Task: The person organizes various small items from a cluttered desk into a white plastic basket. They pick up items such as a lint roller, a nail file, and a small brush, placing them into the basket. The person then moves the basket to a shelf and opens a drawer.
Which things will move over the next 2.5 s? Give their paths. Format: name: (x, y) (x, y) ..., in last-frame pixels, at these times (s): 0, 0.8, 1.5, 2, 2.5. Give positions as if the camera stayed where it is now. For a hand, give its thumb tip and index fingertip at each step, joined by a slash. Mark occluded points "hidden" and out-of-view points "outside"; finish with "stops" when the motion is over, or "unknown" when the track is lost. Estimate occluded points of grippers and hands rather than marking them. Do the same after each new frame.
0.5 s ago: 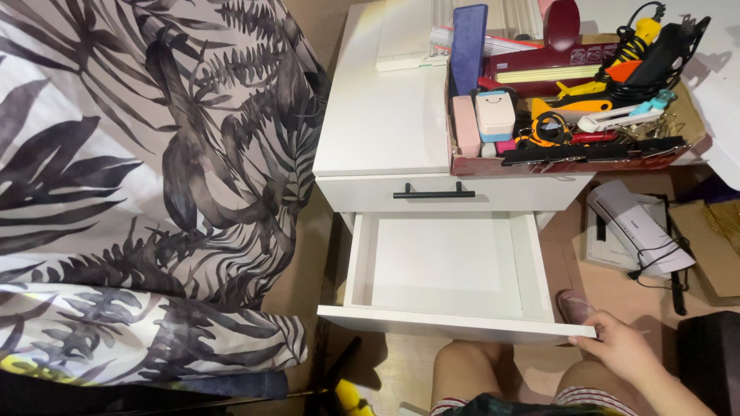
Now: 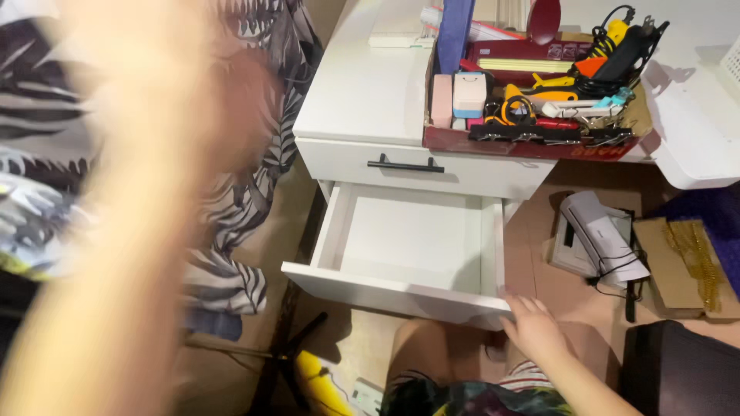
white lower drawer: (407, 251) (413, 271) (422, 257) stops
left hand: (218, 62)/(198, 62) (424, 317)/(417, 320) (425, 316)/(418, 301) (434, 117)/(417, 110) (443, 128)/(435, 123)
right hand: (504, 324)/(502, 297) (503, 356)/(508, 343) (521, 283)/(513, 278) (675, 102)/(675, 96) (634, 104)/(635, 109)

